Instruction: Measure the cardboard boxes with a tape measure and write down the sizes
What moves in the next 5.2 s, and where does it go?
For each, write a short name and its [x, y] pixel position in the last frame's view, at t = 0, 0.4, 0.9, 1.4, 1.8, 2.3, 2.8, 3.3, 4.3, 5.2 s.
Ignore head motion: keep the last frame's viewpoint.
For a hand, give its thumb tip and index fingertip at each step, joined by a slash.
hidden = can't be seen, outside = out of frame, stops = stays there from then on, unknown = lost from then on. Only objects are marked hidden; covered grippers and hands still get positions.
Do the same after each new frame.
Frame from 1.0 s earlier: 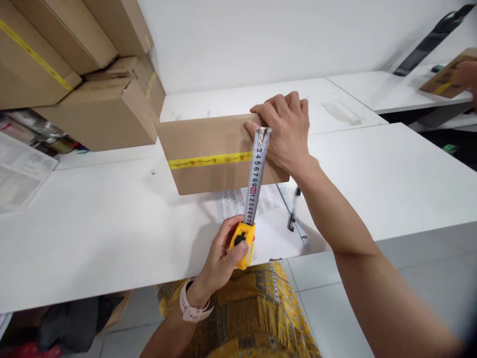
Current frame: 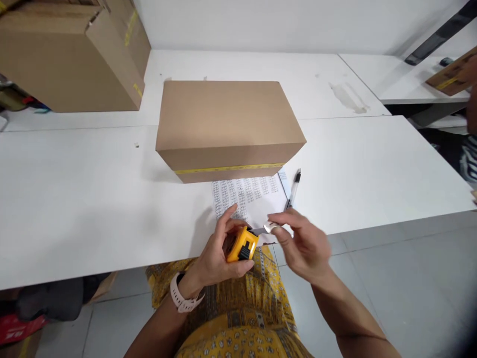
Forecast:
yellow tape measure: [243, 247] [240, 235] [241, 201] [228, 208] stops
black and clear pen: [294, 189] [293, 191] [319, 199] [303, 206] [309, 197] [312, 196] [310, 196] [312, 197] [316, 193] [313, 188]
left hand: [251, 262]/[236, 206] [249, 246]/[235, 200] [246, 214]/[252, 198] [266, 240]/[281, 222] stops
right hand: [275, 228]/[269, 216] [286, 189]/[292, 189] [318, 198]/[312, 187] [289, 197]/[278, 191] [268, 189]/[275, 195] [271, 191]/[280, 200] [271, 192]/[280, 200] [272, 191]/[281, 199] [275, 187]/[282, 194] [271, 190]/[281, 197]

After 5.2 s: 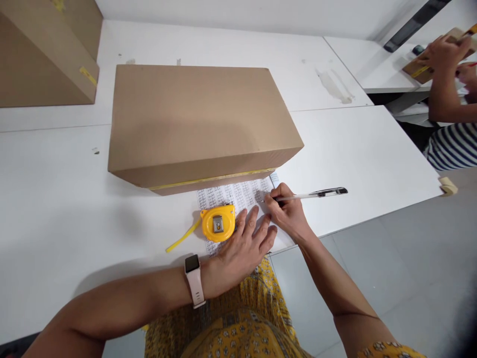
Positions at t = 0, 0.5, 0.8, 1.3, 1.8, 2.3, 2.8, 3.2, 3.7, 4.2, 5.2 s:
yellow tape measure: [218, 224] [218, 224] [218, 224] [218, 224] [218, 224] [218, 224] [218, 224] [224, 220] [248, 294] [56, 252] [61, 113]
black and clear pen: [309, 195] [308, 196] [308, 194] [309, 195] [311, 194] [310, 195] [303, 205] [301, 209] stops
left hand: [263, 246]/[274, 227] [263, 247]/[273, 227] [264, 246]/[274, 227] [264, 246]/[274, 227] [264, 246]/[273, 227] [264, 246]/[273, 227] [261, 247]/[273, 227] [235, 227]/[232, 211] [259, 315]/[255, 269] [87, 249]/[87, 177] [55, 72]/[75, 103]
right hand: [263, 196]/[274, 203] [264, 196]/[274, 202] [266, 196]/[274, 202] [267, 195]/[274, 203] [268, 194]/[275, 202] [268, 194]/[276, 202] [305, 189]/[290, 179] [326, 188]/[320, 171] [270, 286]/[254, 268] [349, 177]/[337, 184] [269, 101]/[270, 111]

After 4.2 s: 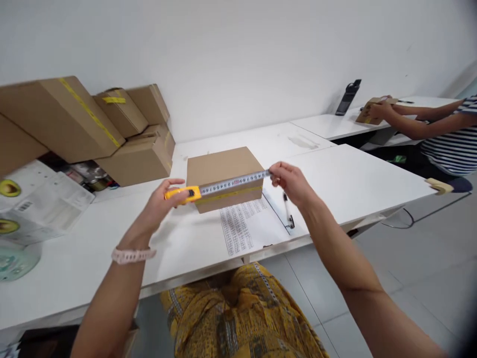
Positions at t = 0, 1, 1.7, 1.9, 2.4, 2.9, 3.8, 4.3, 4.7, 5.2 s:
cardboard box with yellow tape: [225, 178] [225, 178] [225, 178] [225, 178] [225, 178] [225, 178] [225, 177] [225, 166] stops
yellow tape measure: [185, 195] [176, 173] [236, 223] [234, 199] [246, 198] [245, 202] [187, 205] [213, 208] [233, 220] [237, 221]
left hand: [192, 192]/[186, 185] [181, 161]/[180, 170] [230, 206]/[238, 205] [225, 181]/[236, 188] [235, 176]/[246, 185] [234, 180]/[246, 189] [189, 195]/[188, 194] [217, 201]/[214, 194] [237, 213]/[236, 209] [244, 219]/[241, 209]
right hand: [267, 170]/[272, 177] [250, 157]/[254, 161] [225, 149]/[227, 153] [223, 150]/[225, 151] [223, 151]/[227, 152] [225, 151]/[229, 152] [254, 162]/[251, 162] [242, 140]/[237, 144] [241, 140]/[227, 137] [237, 143]/[225, 140]

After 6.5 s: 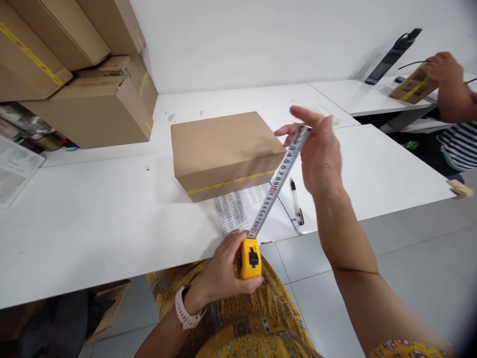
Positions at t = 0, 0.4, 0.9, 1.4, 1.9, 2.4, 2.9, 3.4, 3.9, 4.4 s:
yellow tape measure: [250, 259] [252, 282] [202, 189] [200, 143] stops
black and clear pen: [296, 201] [296, 201] [294, 197] [334, 187] [309, 198] [311, 188] [309, 193] stops
left hand: [257, 278]/[251, 235] [263, 303]/[241, 242] [220, 212]/[205, 168] [250, 187]/[253, 176] [279, 233]/[274, 213] [276, 230]/[271, 208] stops
right hand: [313, 119]/[280, 116] [281, 230]/[271, 219] [286, 188]/[294, 182] [311, 193]/[310, 187] [270, 189]/[273, 195] [272, 187]/[276, 193] [271, 190]/[280, 197] stops

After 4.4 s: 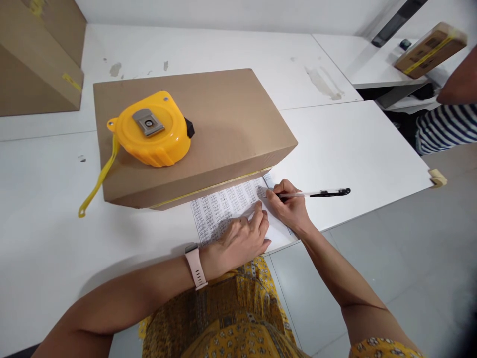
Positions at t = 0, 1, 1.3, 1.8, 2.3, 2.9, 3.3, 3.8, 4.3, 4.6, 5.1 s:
yellow tape measure: [154, 129] [154, 129] [154, 129] [154, 129] [154, 129] [154, 129] [154, 129] [154, 129] [165, 132] [167, 131] [169, 131]
black and clear pen: [310, 194] [311, 193] [312, 192] [312, 192] [316, 190] [316, 192] [295, 195] [282, 189] stops
left hand: [268, 238]/[263, 211] [268, 238]/[263, 211] [268, 238]/[263, 212] [268, 238]/[263, 211] [268, 237]/[263, 211] [267, 238]/[263, 211] [264, 236]/[262, 211] [232, 203]/[235, 187] [188, 146]/[166, 96] [182, 145]/[171, 99] [182, 145]/[174, 99]
right hand: [266, 191]/[275, 199] [267, 189]/[277, 198] [268, 190]/[278, 198] [268, 190]/[279, 198] [270, 189]/[281, 198] [273, 185]/[283, 195] [296, 179]/[287, 170] [304, 178]/[296, 164] [301, 173]/[294, 164] stops

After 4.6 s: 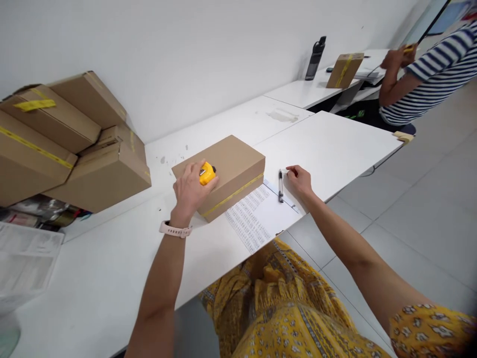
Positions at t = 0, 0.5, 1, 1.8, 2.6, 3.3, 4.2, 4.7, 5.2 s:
yellow tape measure: [206, 174] [209, 173] [210, 174] [203, 176] [212, 169] [162, 185] [160, 193] [158, 190] [185, 205]
left hand: [214, 177]/[205, 162] [214, 177]/[207, 161] [215, 177]/[207, 162] [214, 179]/[206, 164] [223, 176]/[208, 154] [166, 175]/[167, 171] [162, 183]/[166, 180] [160, 180]/[166, 177] [194, 203]/[198, 192]
right hand: [290, 173]/[285, 171] [289, 172]/[285, 170] [289, 171]/[285, 171] [293, 175]/[288, 174] [260, 152]/[257, 153] [248, 126]/[254, 128] [240, 151]/[242, 153] [240, 151]/[244, 157] [234, 139]/[239, 142]

